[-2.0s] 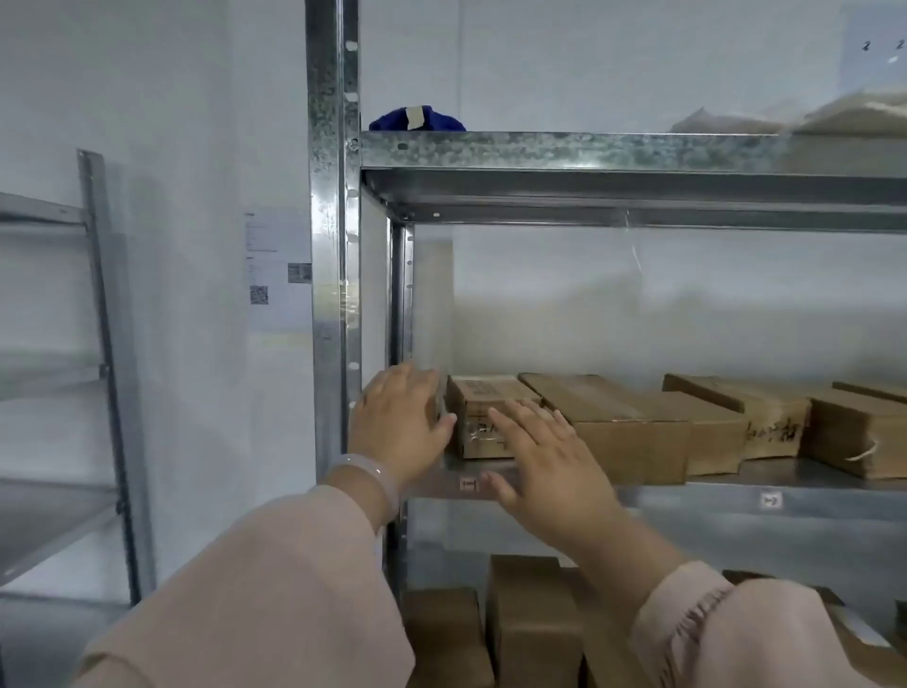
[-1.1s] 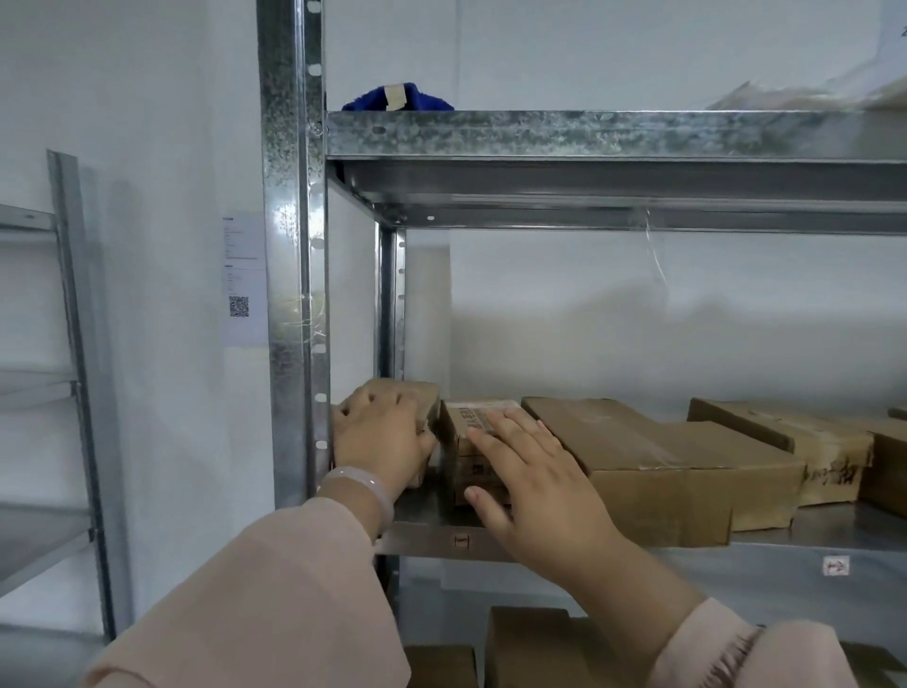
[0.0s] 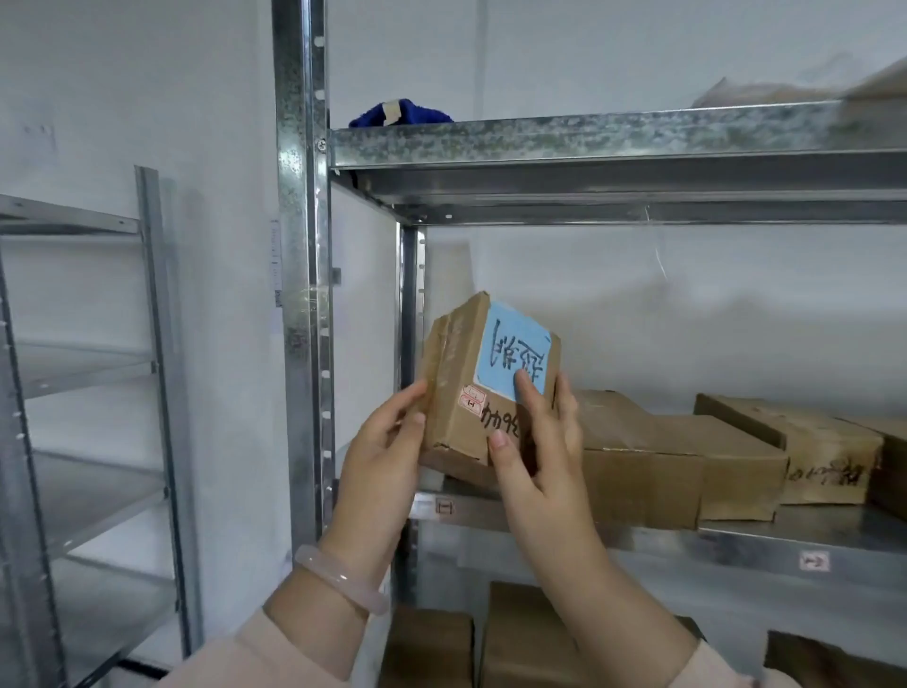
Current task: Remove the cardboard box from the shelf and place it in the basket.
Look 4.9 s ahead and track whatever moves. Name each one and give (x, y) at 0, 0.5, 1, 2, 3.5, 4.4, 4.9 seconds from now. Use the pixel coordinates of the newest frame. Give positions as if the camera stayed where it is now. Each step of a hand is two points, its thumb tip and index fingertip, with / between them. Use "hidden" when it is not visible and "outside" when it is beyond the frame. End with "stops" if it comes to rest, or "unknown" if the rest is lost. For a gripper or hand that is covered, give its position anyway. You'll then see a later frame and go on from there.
small cardboard box with blue note and handwritten number: (489, 386) (413, 555) outside outside outside (194, 671) hidden
left hand: (423, 406)/(429, 376) (358, 601)/(355, 553) outside/(187, 676) outside outside outside/(201, 665) (163, 652)/(192, 580)
right hand: (494, 438)/(512, 368) (438, 641)/(461, 537) outside/(278, 680) outside outside outside/(231, 665) outside/(233, 602)

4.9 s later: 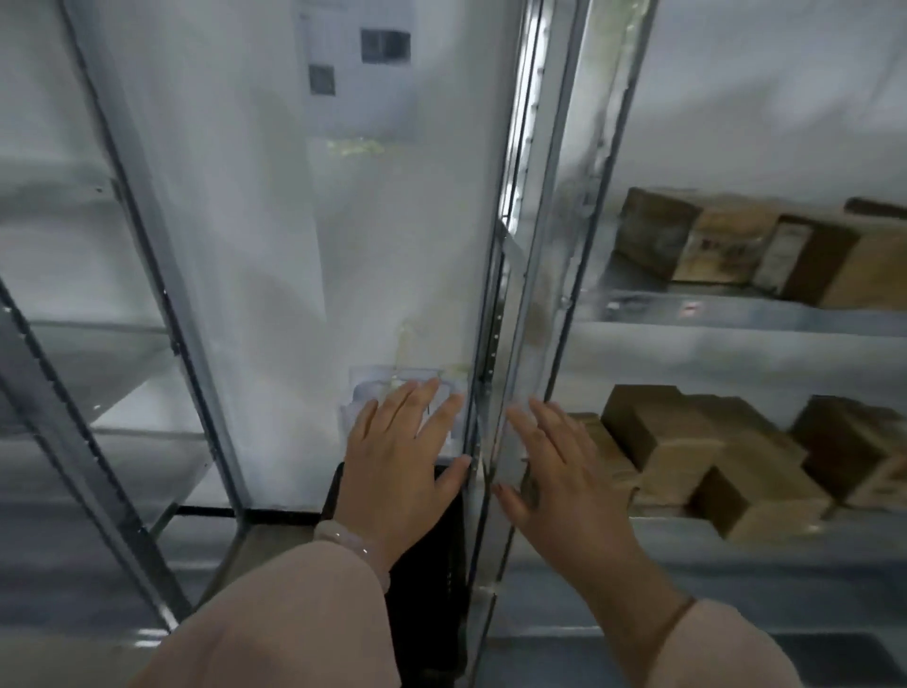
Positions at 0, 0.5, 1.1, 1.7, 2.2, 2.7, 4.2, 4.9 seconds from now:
taped cardboard box with printed text and white label: (694, 237) (694, 237) (695, 235) (720, 209) (739, 152) (709, 166) (668, 239) (668, 239)
large cardboard box with yellow note: (836, 261) (836, 261) (836, 261) (836, 261) (836, 261) (836, 261) (851, 249) outside
left hand: (465, 459)/(455, 396) (750, 323)/(744, 240) (745, 203)/(700, 179) (741, 207)/(727, 175) (713, 174)/(727, 135) (699, 165)/(701, 185) (874, 233)/(850, 205) outside
right hand: (496, 487)/(513, 410) (747, 355)/(804, 272) (861, 258)/(897, 178) (817, 225)/(847, 155) (843, 152)/(848, 116) (842, 159)/(842, 123) outside outside

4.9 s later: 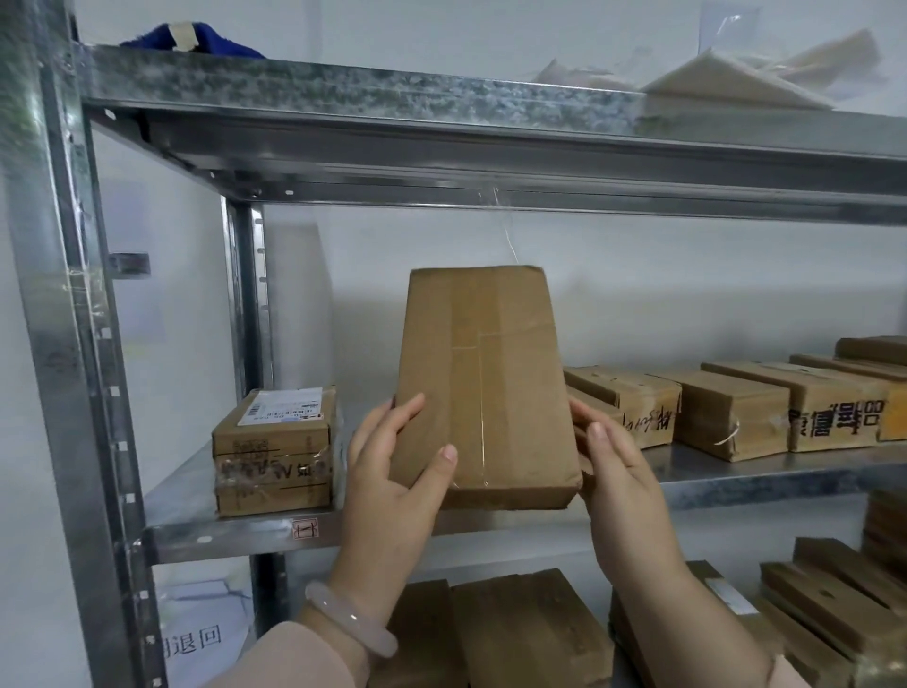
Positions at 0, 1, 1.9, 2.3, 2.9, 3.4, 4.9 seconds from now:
large cardboard box with yellow note: (486, 386) (443, 362) (373, 504) outside outside outside outside
left hand: (451, 451)/(431, 396) (475, 462)/(387, 368) (278, 618)/(263, 511) outside unknown
right hand: (592, 427)/(564, 398) (486, 459)/(472, 402) (453, 623)/(490, 516) outside outside outside outside

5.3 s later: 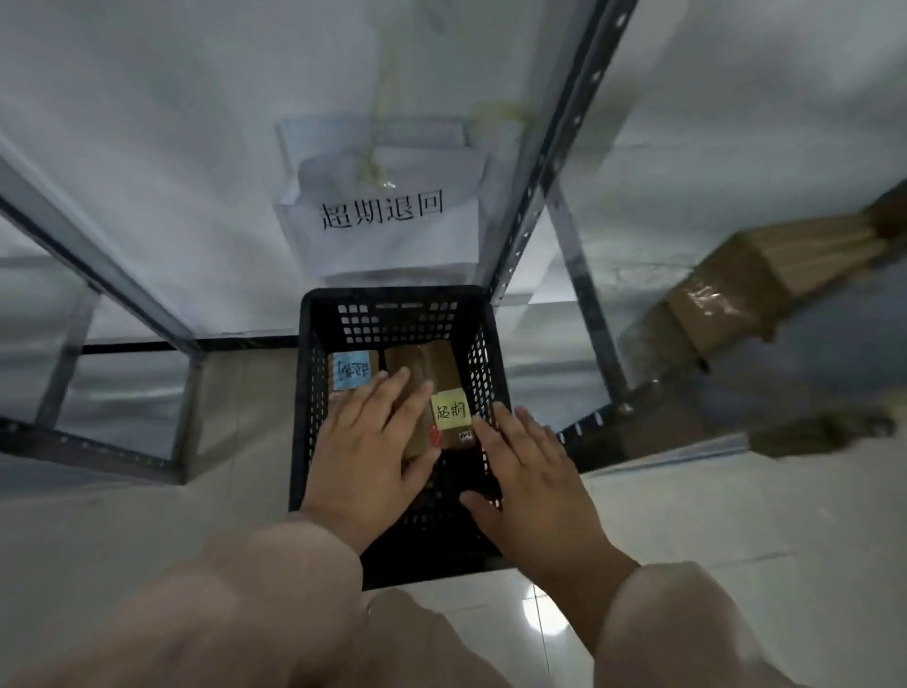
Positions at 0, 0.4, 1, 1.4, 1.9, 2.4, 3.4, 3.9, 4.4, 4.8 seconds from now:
left hand: (436, 448)/(423, 387) outside/(877, 630) unknown
right hand: (463, 493)/(477, 417) outside unknown

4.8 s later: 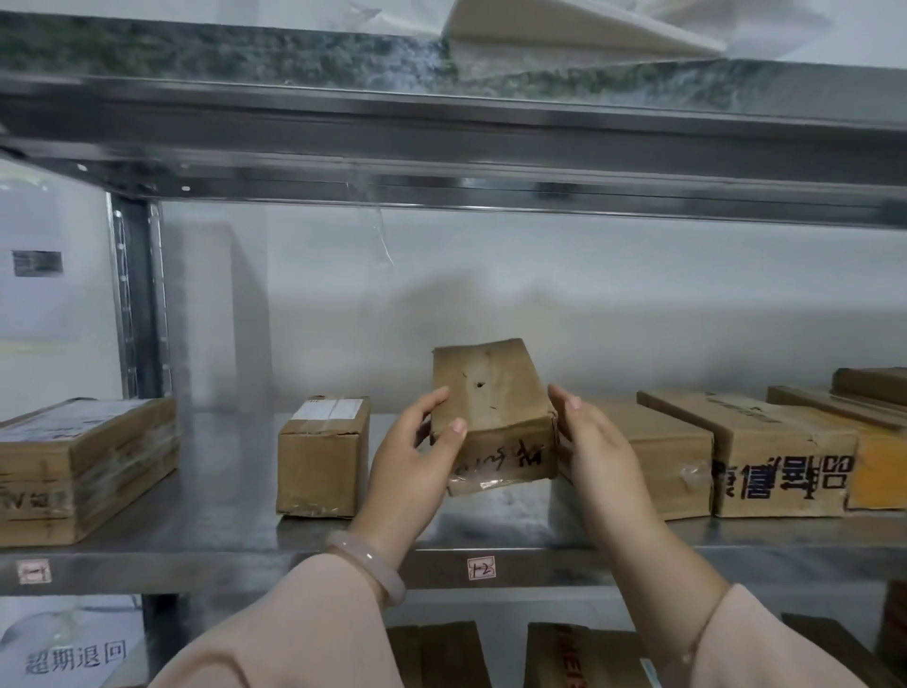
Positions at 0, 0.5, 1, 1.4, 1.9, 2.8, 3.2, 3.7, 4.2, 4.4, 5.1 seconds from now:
cardboard box with blue note and shipping label: (493, 414) (491, 392) (452, 433) (169, 683) outside outside outside outside outside stops
left hand: (458, 418)/(453, 383) (488, 415)/(443, 379) (380, 459)/(386, 422) outside/(96, 618) outside outside outside outside outside outside outside
right hand: (565, 397)/(539, 385) (509, 431)/(543, 365) (522, 470)/(533, 406) outside/(199, 679) outside outside outside outside outside outside outside

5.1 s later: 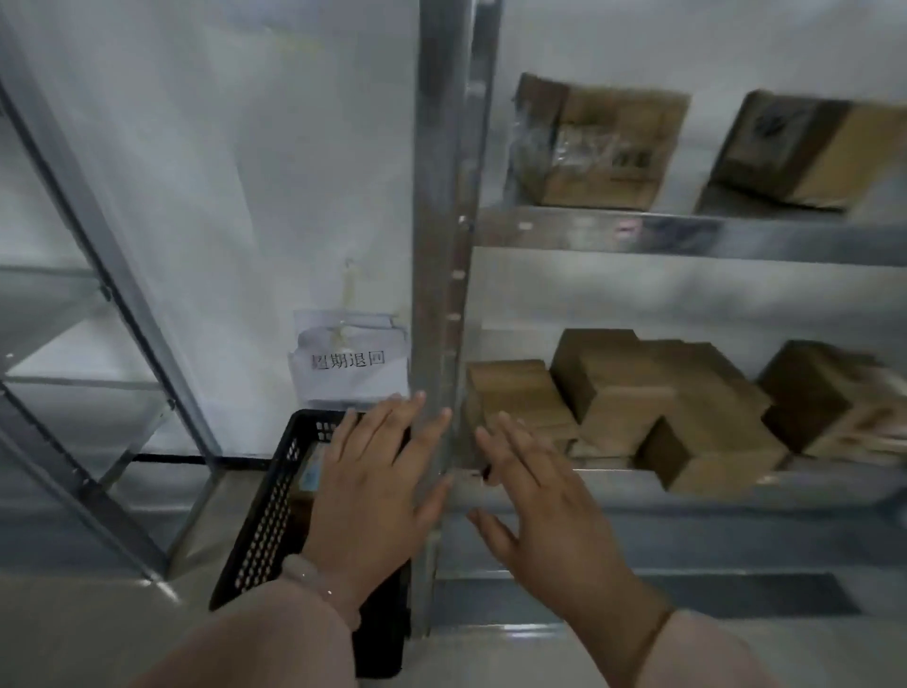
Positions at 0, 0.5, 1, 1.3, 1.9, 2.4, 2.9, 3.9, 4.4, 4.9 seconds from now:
left hand: (448, 478)/(442, 414) outside outside outside outside outside outside outside outside outside
right hand: (472, 515)/(482, 433) outside outside outside outside outside outside outside outside outside

